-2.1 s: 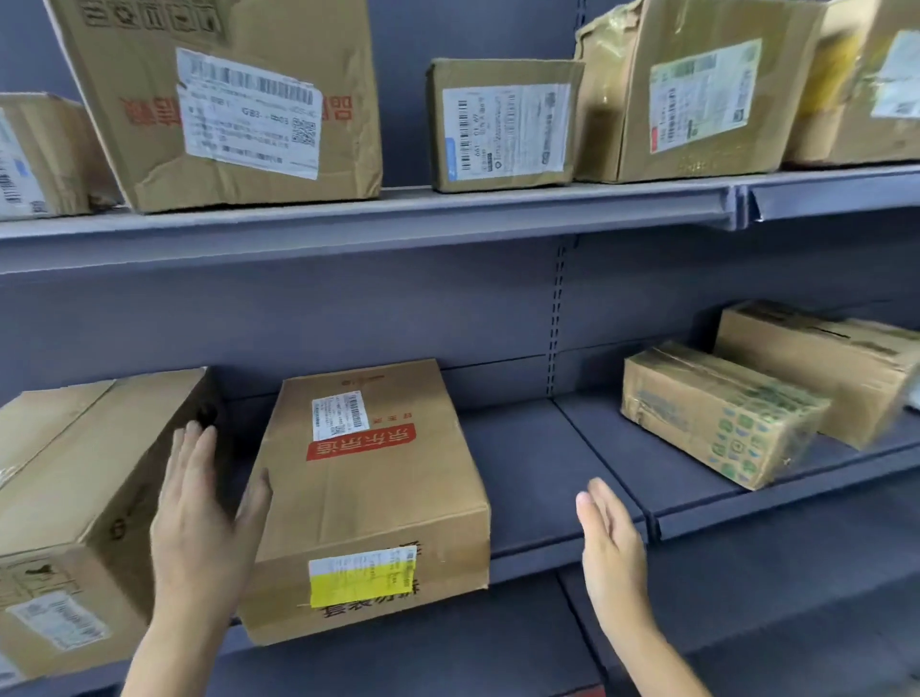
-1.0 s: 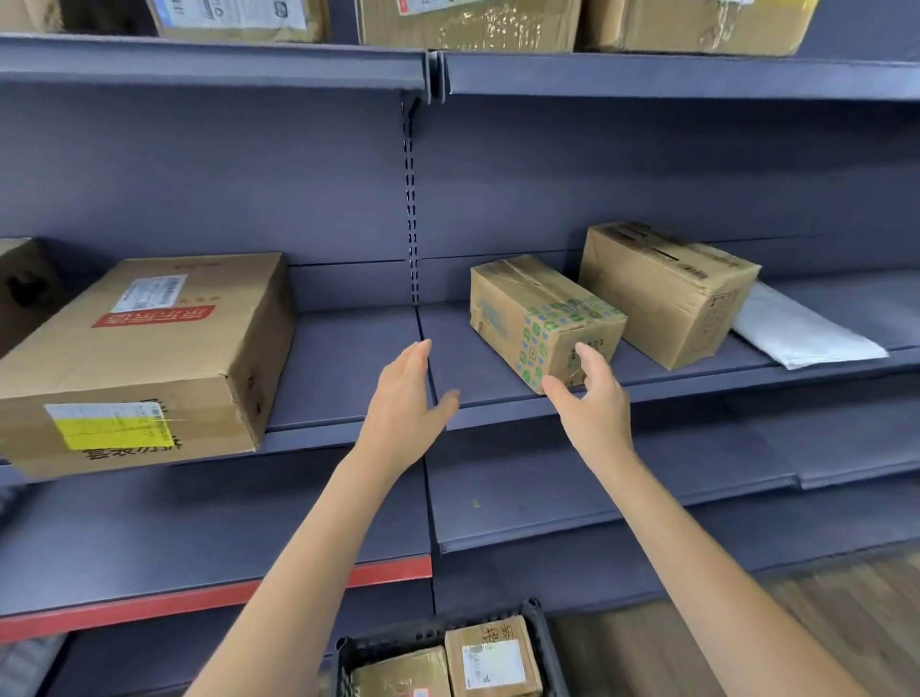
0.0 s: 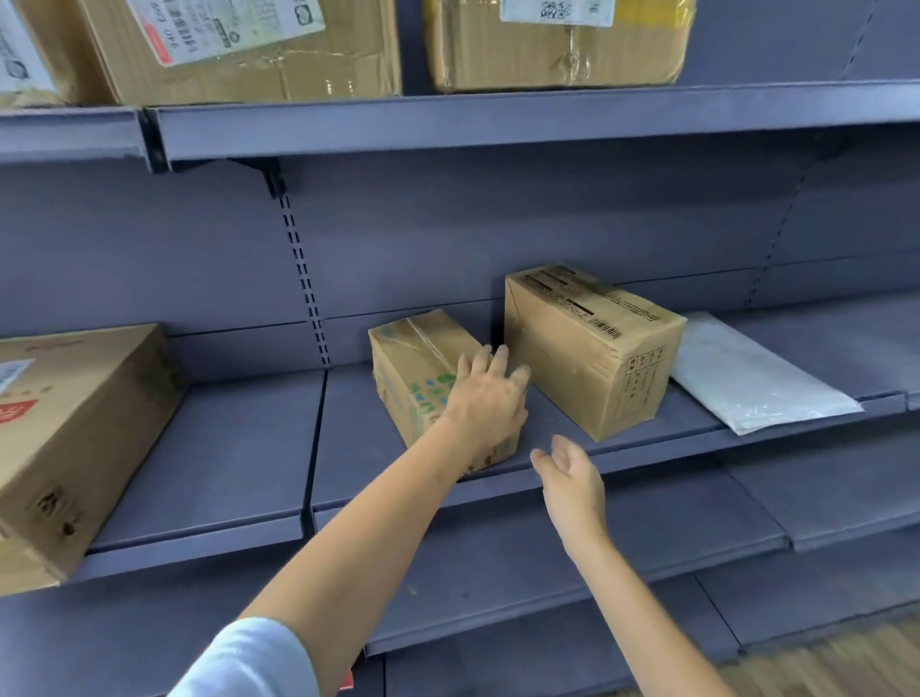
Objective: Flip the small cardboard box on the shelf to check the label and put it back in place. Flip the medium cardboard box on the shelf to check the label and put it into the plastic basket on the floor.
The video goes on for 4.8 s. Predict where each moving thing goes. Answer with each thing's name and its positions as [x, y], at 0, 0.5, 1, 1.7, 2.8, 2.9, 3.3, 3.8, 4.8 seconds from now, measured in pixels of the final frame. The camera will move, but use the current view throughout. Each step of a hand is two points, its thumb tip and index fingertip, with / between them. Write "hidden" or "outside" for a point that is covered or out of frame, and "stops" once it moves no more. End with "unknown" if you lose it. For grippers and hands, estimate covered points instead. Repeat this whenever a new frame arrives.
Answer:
small cardboard box with green pattern: [436, 388] [381, 399] [337, 427] [317, 465] [260, 415] [260, 413] [243, 412] stops
left hand: [520, 398]/[518, 361] [381, 408]/[369, 381] [287, 478]/[271, 449] [259, 571]/[253, 541] [165, 430]/[182, 428] [165, 424]/[181, 424] [165, 431]/[130, 397] [353, 412]/[340, 360] [680, 347]/[672, 302]
right hand: [533, 448]/[552, 430] [467, 421]/[462, 426] [390, 436]/[356, 456] [337, 523]/[327, 507] [244, 408]/[248, 418] [244, 406]/[248, 416] [272, 426]/[310, 396] [465, 447]/[491, 405] [666, 431]/[663, 423]

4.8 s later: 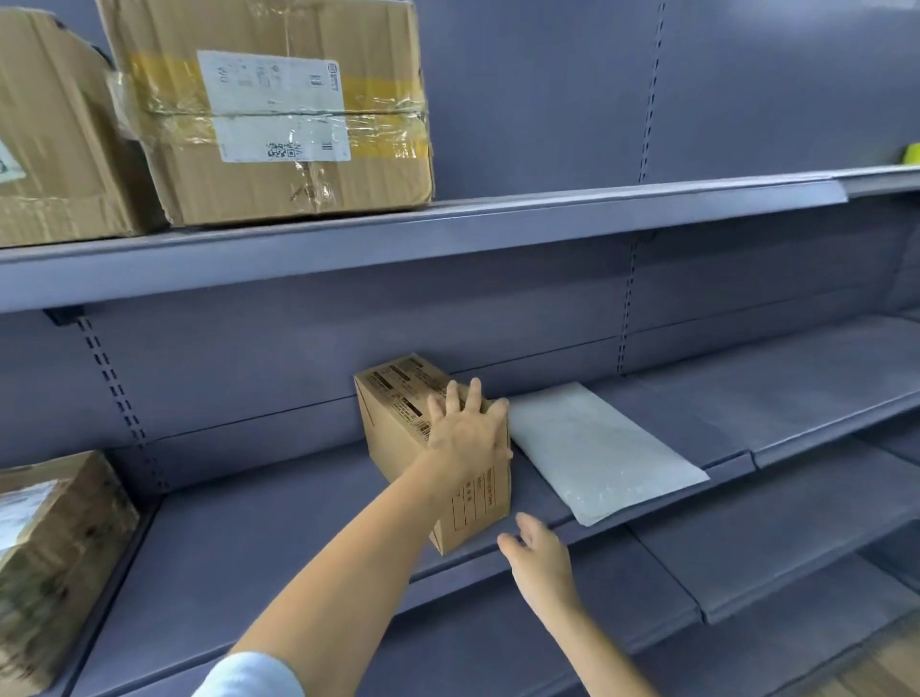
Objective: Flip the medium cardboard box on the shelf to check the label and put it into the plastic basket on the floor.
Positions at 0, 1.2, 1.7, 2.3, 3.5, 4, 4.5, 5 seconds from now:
medium cardboard box with handwriting: [428, 448] [291, 540] [288, 546] [277, 588] outside outside outside outside
left hand: [507, 443]/[500, 395] [205, 605]/[208, 584] [217, 659]/[197, 621] outside/[194, 691] outside outside outside outside
right hand: [504, 537]/[502, 527] [363, 529]/[350, 554] [365, 622]/[348, 611] [332, 678]/[323, 676] outside outside outside outside

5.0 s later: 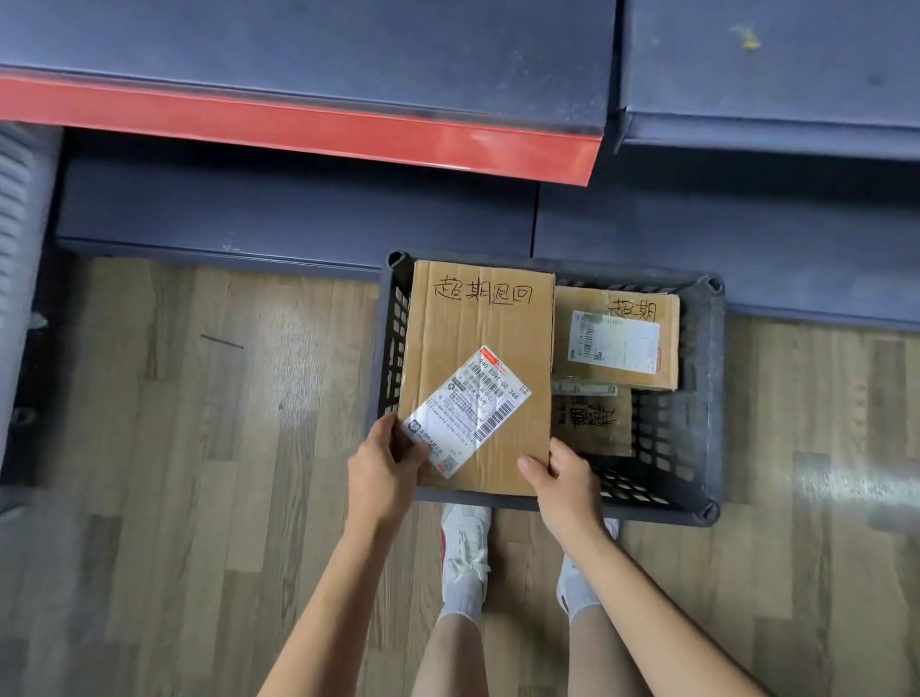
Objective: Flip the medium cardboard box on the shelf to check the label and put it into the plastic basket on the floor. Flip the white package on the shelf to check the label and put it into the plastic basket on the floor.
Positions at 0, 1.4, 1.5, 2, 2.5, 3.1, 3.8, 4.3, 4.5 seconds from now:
medium cardboard box with handwriting: [477, 377] [475, 365] [475, 366] [539, 389] stops
left hand: [419, 445]/[412, 431] [453, 434]/[417, 385] [454, 434]/[418, 385] [470, 414]/[445, 349] outside unknown
right hand: [522, 460]/[526, 462] [503, 441]/[539, 399] [502, 440]/[539, 397] [583, 440]/[621, 391] outside unknown

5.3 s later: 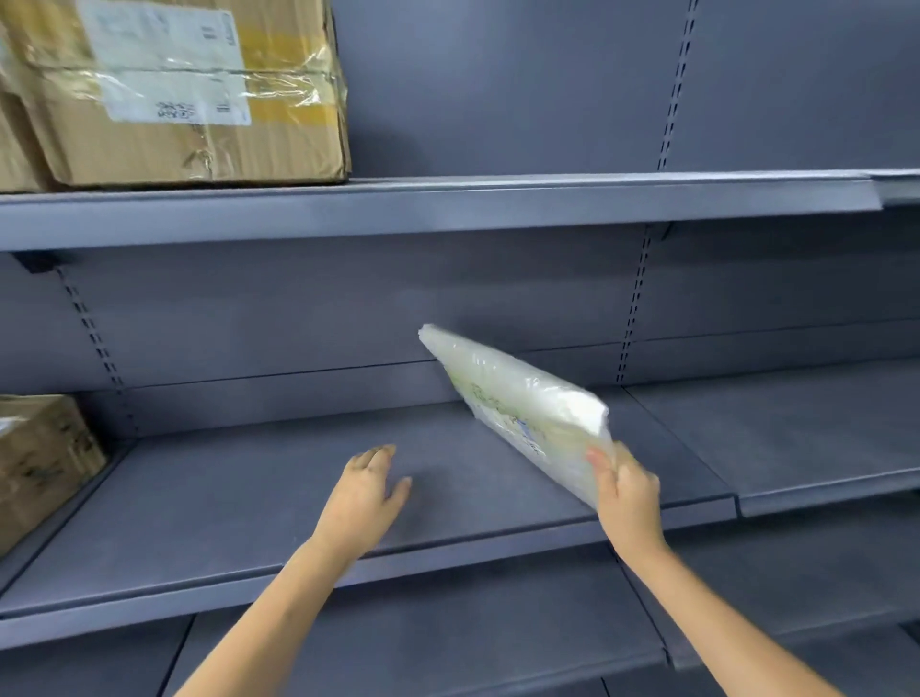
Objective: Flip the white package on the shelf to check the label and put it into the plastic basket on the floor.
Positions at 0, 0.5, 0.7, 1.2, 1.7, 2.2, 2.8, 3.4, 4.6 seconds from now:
white padded mailer package: [525, 410] [380, 508] [279, 567] [173, 669] outside outside outside outside outside
left hand: [402, 471]/[389, 437] [199, 504]/[185, 470] [73, 600]/[96, 562] outside outside outside outside outside outside
right hand: [590, 452]/[590, 461] [499, 477]/[481, 485] [408, 521]/[391, 527] [305, 606]/[298, 616] [266, 602]/[325, 524] outside outside outside outside

